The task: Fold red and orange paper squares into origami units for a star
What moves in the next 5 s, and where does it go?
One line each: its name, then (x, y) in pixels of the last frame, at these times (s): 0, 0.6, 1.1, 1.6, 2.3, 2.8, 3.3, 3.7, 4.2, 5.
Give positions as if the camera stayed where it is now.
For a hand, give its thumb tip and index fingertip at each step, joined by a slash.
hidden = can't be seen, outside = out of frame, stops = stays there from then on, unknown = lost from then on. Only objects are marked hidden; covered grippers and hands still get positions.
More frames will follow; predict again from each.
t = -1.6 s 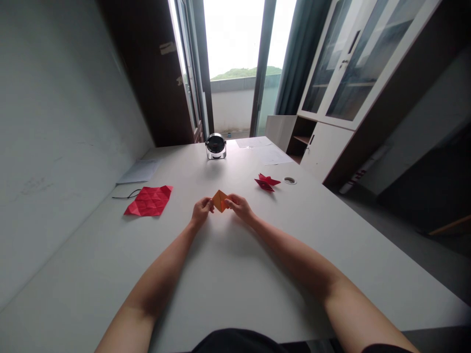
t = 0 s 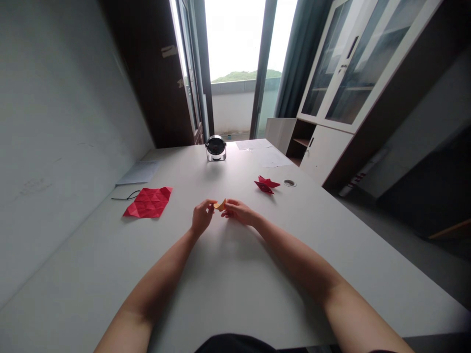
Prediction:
left hand: (215, 206)/(217, 204) (219, 204)/(221, 201) (218, 204)/(218, 201) (219, 205)/(221, 207) (218, 202)/(220, 208) (220, 202)/(220, 209) (219, 202)/(221, 207) (218, 201)/(219, 207) (219, 203)/(222, 208) (224, 206)/(225, 210)

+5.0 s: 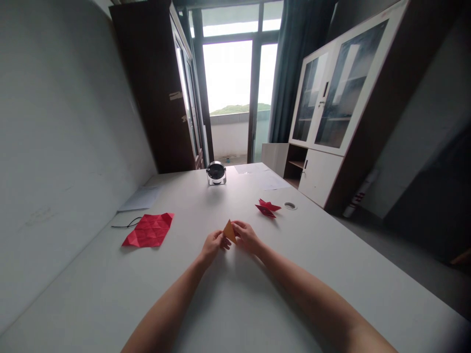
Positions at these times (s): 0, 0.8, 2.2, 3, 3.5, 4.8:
left hand: (227, 232)/(228, 237) (225, 232)/(227, 236) (224, 231)/(225, 236) (222, 231)/(223, 231) (222, 233)/(224, 233) (215, 229)/(215, 229)
right hand: (233, 224)/(229, 226) (232, 225)/(229, 225) (233, 232)/(224, 228) (228, 230)/(231, 233) (227, 232)/(226, 234) (232, 229)/(231, 231)

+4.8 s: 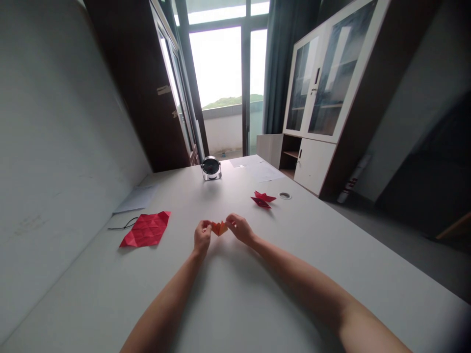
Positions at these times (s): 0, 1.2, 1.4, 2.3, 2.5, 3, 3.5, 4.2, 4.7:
orange origami paper: (219, 228) (216, 225) (216, 225) (221, 229) (221, 229) (221, 229) (221, 230) (226, 219) (255, 203)
left hand: (212, 224)/(212, 224) (206, 222)/(204, 222) (207, 223)/(206, 217) (221, 231)/(219, 235) (221, 230)/(218, 235) (220, 230)/(219, 234) (217, 232)/(217, 234) (207, 224)/(209, 226) (207, 226)/(210, 228)
right hand: (228, 222)/(227, 225) (226, 227)/(228, 231) (226, 227)/(227, 230) (223, 230)/(224, 232) (224, 229)/(225, 231) (226, 230)/(227, 233) (227, 231)/(229, 233) (237, 224)/(238, 226) (262, 209)/(263, 208)

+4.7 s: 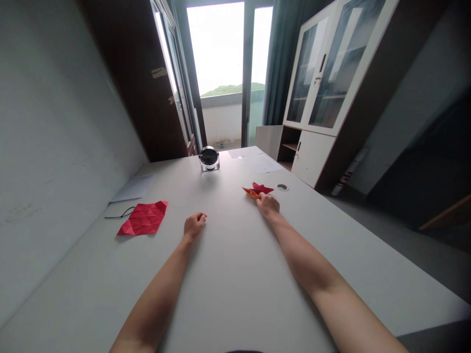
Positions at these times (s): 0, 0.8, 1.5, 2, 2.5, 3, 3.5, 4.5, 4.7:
creased red paper square: (144, 219) (144, 219) (152, 214) (206, 207) (213, 212) (216, 216) stops
left hand: (204, 216)/(207, 218) (205, 216)/(207, 218) (181, 216)/(175, 211) (210, 221)/(214, 217) (211, 226)/(204, 206) (209, 223)/(205, 207) (201, 216)/(203, 213) (215, 225)/(214, 214) (215, 224)/(213, 213)
right hand: (259, 199)/(260, 199) (257, 197)/(256, 195) (246, 204)/(247, 200) (239, 204)/(237, 205) (234, 207)/(232, 205) (229, 218)/(224, 207) (231, 214)/(230, 215) (221, 224)/(216, 214) (219, 228)/(215, 215)

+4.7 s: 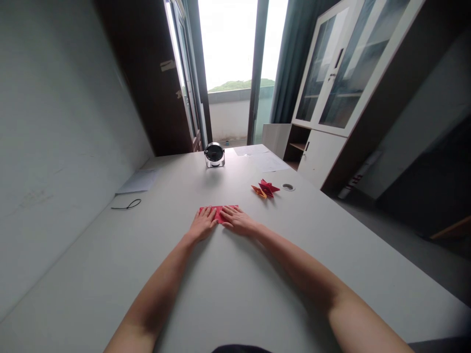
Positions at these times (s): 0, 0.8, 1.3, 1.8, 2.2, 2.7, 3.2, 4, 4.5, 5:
left hand: (218, 220)/(217, 209) (218, 220)/(214, 209) (219, 221)/(217, 210) (214, 217)/(209, 208) (219, 220)/(218, 210) (217, 218)/(216, 209) (210, 215)/(204, 205) (211, 215)/(215, 213) (214, 218)/(219, 209) (212, 218)/(213, 202)
right hand: (223, 224)/(219, 212) (224, 221)/(219, 213) (225, 219)/(226, 207) (233, 211)/(233, 201) (225, 219)/(224, 209) (227, 216)/(229, 205) (228, 216)/(230, 206) (228, 216)/(229, 205) (228, 214)/(228, 208) (228, 215)/(227, 201)

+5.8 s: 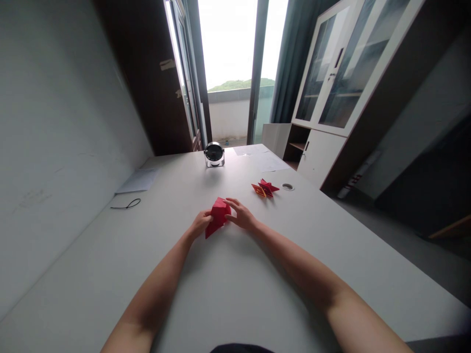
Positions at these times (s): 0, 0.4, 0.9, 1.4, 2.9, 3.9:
left hand: (216, 219)/(223, 216) (216, 216)/(221, 212) (218, 213)/(219, 210) (216, 212)/(218, 214) (210, 206)/(211, 210) (215, 210)/(215, 209)
right hand: (227, 216)/(224, 201) (227, 215)/(223, 209) (227, 216)/(227, 220) (229, 208)/(231, 213) (238, 207)/(236, 207) (229, 205)/(231, 212)

